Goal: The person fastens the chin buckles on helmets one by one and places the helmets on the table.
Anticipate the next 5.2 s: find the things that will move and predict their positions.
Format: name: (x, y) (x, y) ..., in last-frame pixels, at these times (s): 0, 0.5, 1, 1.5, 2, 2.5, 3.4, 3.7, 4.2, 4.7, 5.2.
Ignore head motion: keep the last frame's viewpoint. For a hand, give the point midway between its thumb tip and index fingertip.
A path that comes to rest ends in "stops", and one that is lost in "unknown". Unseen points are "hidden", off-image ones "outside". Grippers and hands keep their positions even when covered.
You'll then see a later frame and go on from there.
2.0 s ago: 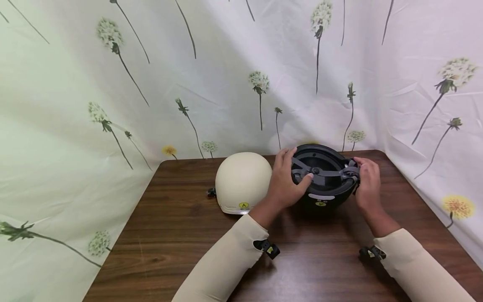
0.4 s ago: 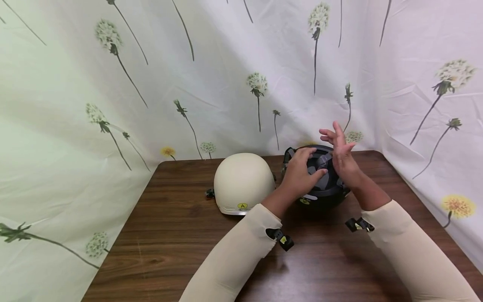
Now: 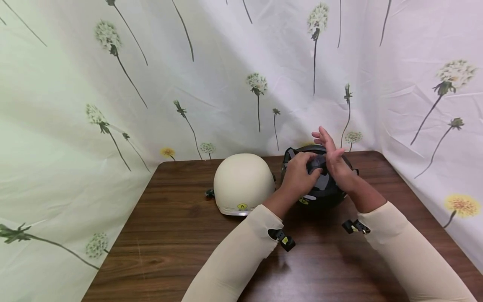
left hand: (309, 162) (306, 162) (302, 159) (299, 156) (299, 156) (301, 157) (304, 162) stops
right hand: (318, 135) (314, 140) (307, 154) (307, 158) (308, 157) (307, 161) (309, 163) (312, 164) (327, 164) (339, 170) (343, 179)

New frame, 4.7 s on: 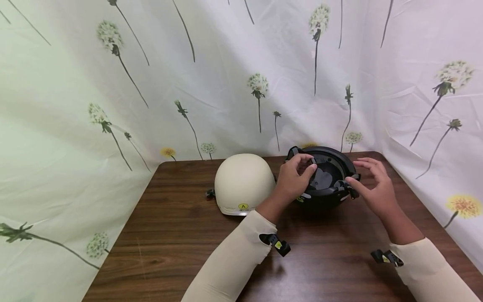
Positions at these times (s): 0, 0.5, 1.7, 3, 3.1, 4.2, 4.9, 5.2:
right hand: (340, 171) (344, 179) (349, 184) (343, 161) (341, 161) (333, 166) (329, 161) (328, 161)

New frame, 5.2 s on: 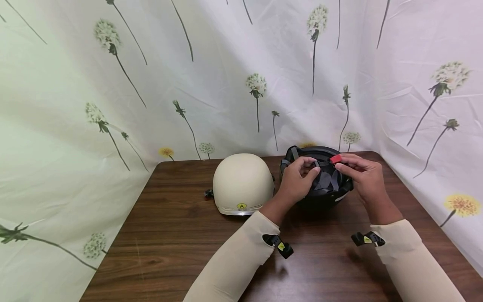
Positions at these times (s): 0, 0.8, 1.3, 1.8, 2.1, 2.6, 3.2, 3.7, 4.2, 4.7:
left hand: (308, 164) (311, 164) (310, 165) (309, 165) (309, 165) (309, 164) (304, 163) (289, 157) (279, 159) (282, 165)
right hand: (326, 161) (321, 162) (319, 163) (321, 159) (322, 157) (321, 157) (324, 161) (331, 164) (334, 168) (333, 174)

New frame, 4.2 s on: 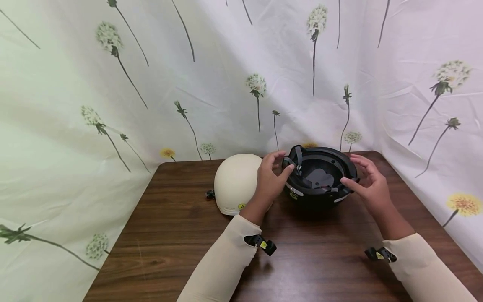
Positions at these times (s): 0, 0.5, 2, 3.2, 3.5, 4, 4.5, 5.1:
left hand: (279, 159) (283, 165) (283, 168) (290, 177) (291, 180) (292, 181) (297, 178) (314, 189)
right hand: (335, 168) (334, 174) (340, 175) (343, 171) stops

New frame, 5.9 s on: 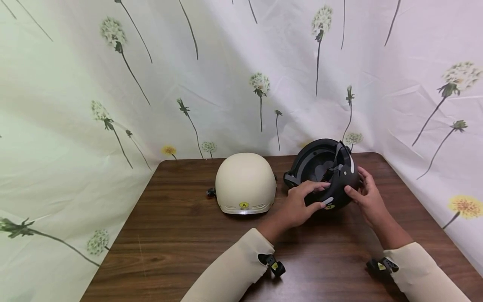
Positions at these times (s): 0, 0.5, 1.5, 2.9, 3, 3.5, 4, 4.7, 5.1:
left hand: (317, 194) (315, 193) (319, 177) (311, 183) (309, 184) (309, 184) (307, 187) (308, 184) (304, 182)

